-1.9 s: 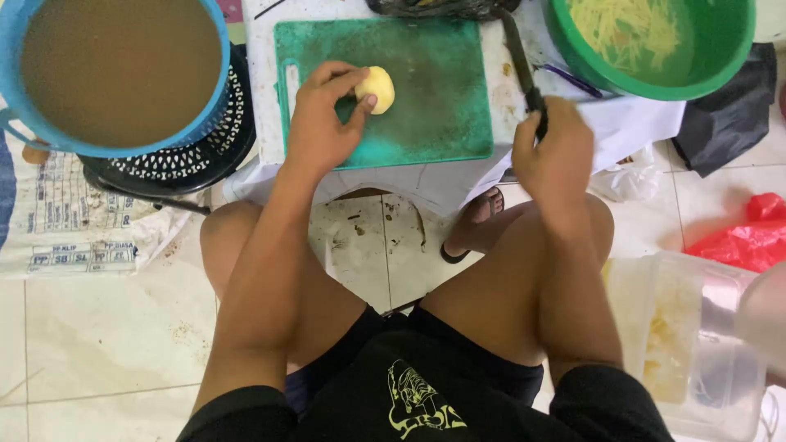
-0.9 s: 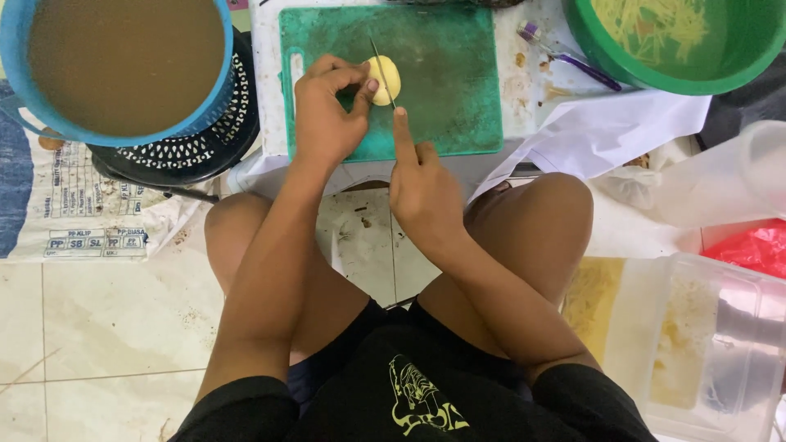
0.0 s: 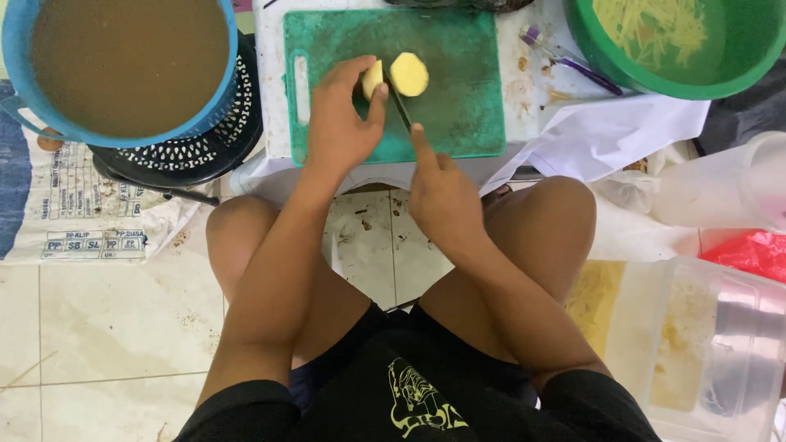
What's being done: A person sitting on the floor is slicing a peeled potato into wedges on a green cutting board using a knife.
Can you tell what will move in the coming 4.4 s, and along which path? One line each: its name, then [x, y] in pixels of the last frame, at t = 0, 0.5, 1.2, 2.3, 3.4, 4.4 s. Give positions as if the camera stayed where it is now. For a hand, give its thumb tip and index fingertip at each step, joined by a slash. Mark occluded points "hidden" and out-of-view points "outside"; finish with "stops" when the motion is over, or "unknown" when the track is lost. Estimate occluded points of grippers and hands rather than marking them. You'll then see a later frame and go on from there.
black-handled knife: [403, 113] [444, 111] [417, 109] [389, 108] [456, 116] [486, 104]
peeled potato: [373, 80] [380, 84] [365, 96] [376, 95] [371, 93] hidden
left hand: [379, 90]/[372, 62] [365, 102]/[385, 73] [352, 114]/[355, 89] [357, 111]/[363, 94] [364, 106]/[367, 62] [409, 88]/[414, 65]
right hand: [419, 175]/[421, 127] [457, 160]/[458, 118] [432, 163]/[433, 118] [406, 171]/[406, 124] [478, 165]/[474, 125] [495, 148]/[499, 107]

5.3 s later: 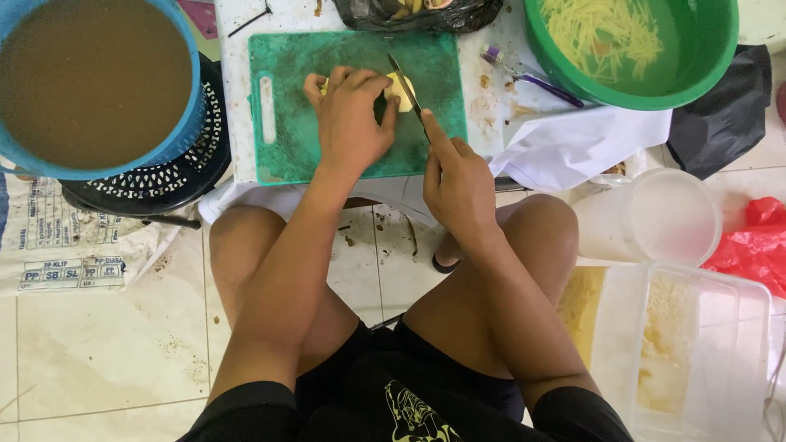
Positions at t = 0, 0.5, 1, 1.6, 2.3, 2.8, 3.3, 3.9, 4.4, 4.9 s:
black-handled knife: [414, 103] [410, 97] [412, 118] [430, 118] [361, 126] [377, 103] [336, 110] stops
left hand: [392, 98]/[389, 88] [393, 98]/[390, 87] [389, 97]/[391, 86] [333, 101]/[326, 66] [333, 121]/[311, 57] [330, 122]/[328, 87] [320, 97]/[312, 100] [319, 101]/[312, 107] [318, 97]/[307, 109] [311, 100]/[308, 100]
right hand: [437, 156]/[426, 112] [433, 153]/[422, 109] [437, 179]/[430, 137] [458, 159]/[450, 123] [391, 169]/[376, 132] [400, 150]/[391, 111] [358, 175]/[351, 123] [357, 175]/[349, 125] stops

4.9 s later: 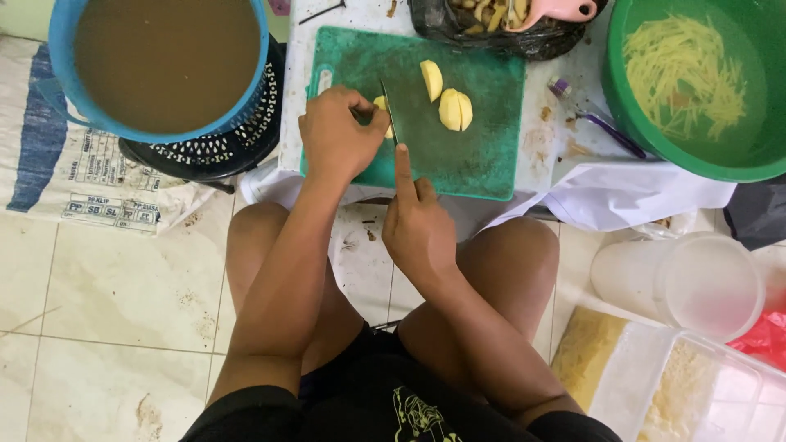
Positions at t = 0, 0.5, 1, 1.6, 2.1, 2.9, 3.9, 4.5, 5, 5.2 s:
black-handled knife: [393, 128] [392, 129] [396, 139] [418, 136] [395, 133] [392, 127] [435, 145] [390, 137] stops
left hand: [374, 113]/[370, 111] [375, 114]/[374, 113] [376, 113]/[376, 118] [379, 115]/[372, 122] [380, 115]/[371, 123] [381, 117]/[374, 128] [371, 116]/[372, 119] stops
right hand: [404, 197]/[403, 147] [404, 201]/[403, 148] [406, 207]/[405, 157] [427, 207]/[430, 158] [403, 208]/[408, 154] [399, 199]/[403, 145] [443, 201]/[441, 156] [406, 205]/[400, 156] stops

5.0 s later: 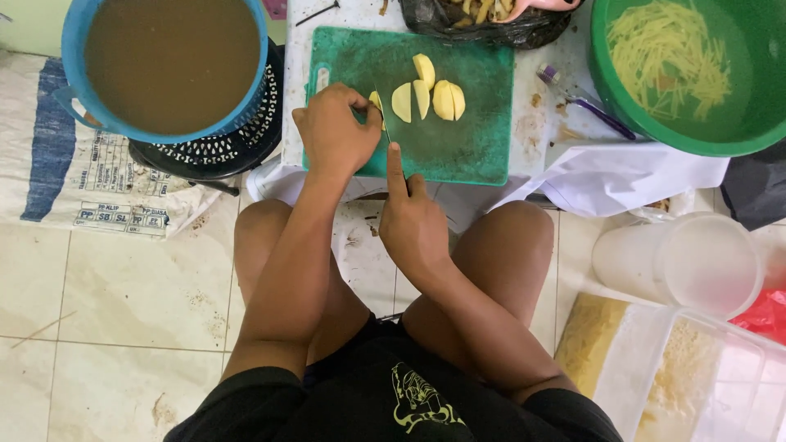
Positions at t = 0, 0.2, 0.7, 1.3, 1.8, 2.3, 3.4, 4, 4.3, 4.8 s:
black-handled knife: [387, 130] [388, 130] [384, 126] [408, 139] [388, 129] [387, 128] [410, 133] [435, 134] [427, 138] [426, 131]
left hand: [368, 111]/[369, 110] [366, 110]/[369, 110] [365, 108]/[369, 111] [367, 109]/[365, 118] [368, 106]/[365, 116] [371, 106]/[367, 116] [371, 111]/[369, 117] [371, 110]/[368, 118] [374, 109]/[372, 116] [411, 112]/[414, 93]
right hand: [399, 197]/[394, 146] [399, 197]/[395, 146] [395, 189]/[393, 138] [423, 206]/[424, 158] [400, 197]/[401, 149] [398, 202]/[398, 147] [422, 198]/[424, 148] [449, 171]/[449, 136] [432, 178]/[438, 140] [436, 186]/[432, 147]

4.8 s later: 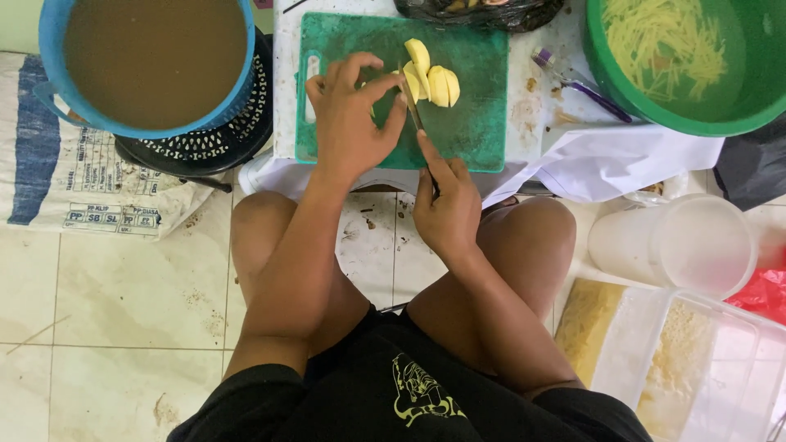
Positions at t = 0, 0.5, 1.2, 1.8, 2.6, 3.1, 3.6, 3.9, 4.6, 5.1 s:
black-handled knife: [416, 120] [382, 113] [375, 114] [385, 118] [405, 115] [391, 120] [383, 113] [375, 111] stops
left hand: [401, 100]/[403, 81] [355, 102]/[352, 101] [356, 105]/[356, 104] [359, 107]/[363, 104] [364, 113]/[383, 93] [367, 95]/[362, 100] [359, 95]/[360, 107] [358, 97]/[361, 110] [359, 100]/[358, 104] [357, 98]/[358, 104]
right hand: [428, 176]/[423, 136] [400, 181]/[396, 135] [393, 183]/[389, 136] [391, 184]/[395, 135] [415, 175]/[417, 129] [403, 177]/[401, 133] [394, 176]/[394, 130] [388, 180]/[388, 132] [389, 185]/[387, 136] [385, 178]/[383, 131]

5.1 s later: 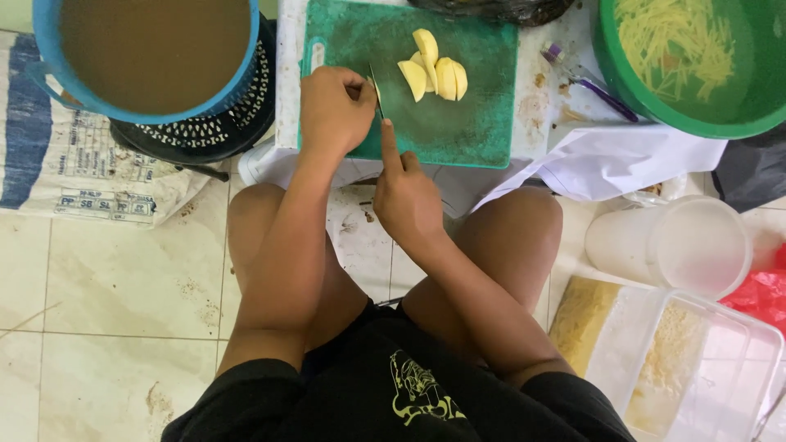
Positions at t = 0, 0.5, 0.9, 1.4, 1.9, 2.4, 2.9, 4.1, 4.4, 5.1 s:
black-handled knife: [379, 108] [387, 123] [402, 107] [418, 100] [415, 117] [498, 108] [498, 114] [492, 111] [468, 114] [429, 86]
peeled potato: [372, 90] [371, 90] [372, 94] [378, 80] [387, 63] stops
peeled potato quarter: [425, 45] [425, 45] [425, 45] [425, 45] [425, 45] [425, 45] [429, 47] [430, 40] outside [356, 75]
left hand: [364, 90]/[365, 96] [371, 89]/[368, 95] [360, 97]/[360, 80] [369, 53]/[373, 26] [395, 61]/[387, 45] [403, 64]/[433, 42] [419, 72]/[449, 48] [415, 36]/[426, 30] [373, 1]/outside [354, 72]/[350, 77]
right hand: [390, 172]/[390, 125] [403, 190]/[403, 141] [416, 170]/[415, 123] [431, 155]/[417, 115] [431, 168]/[417, 133] [494, 161]/[501, 119] [497, 161]/[506, 121] [491, 158]/[500, 116] [480, 153]/[484, 115] [437, 126]/[441, 91]

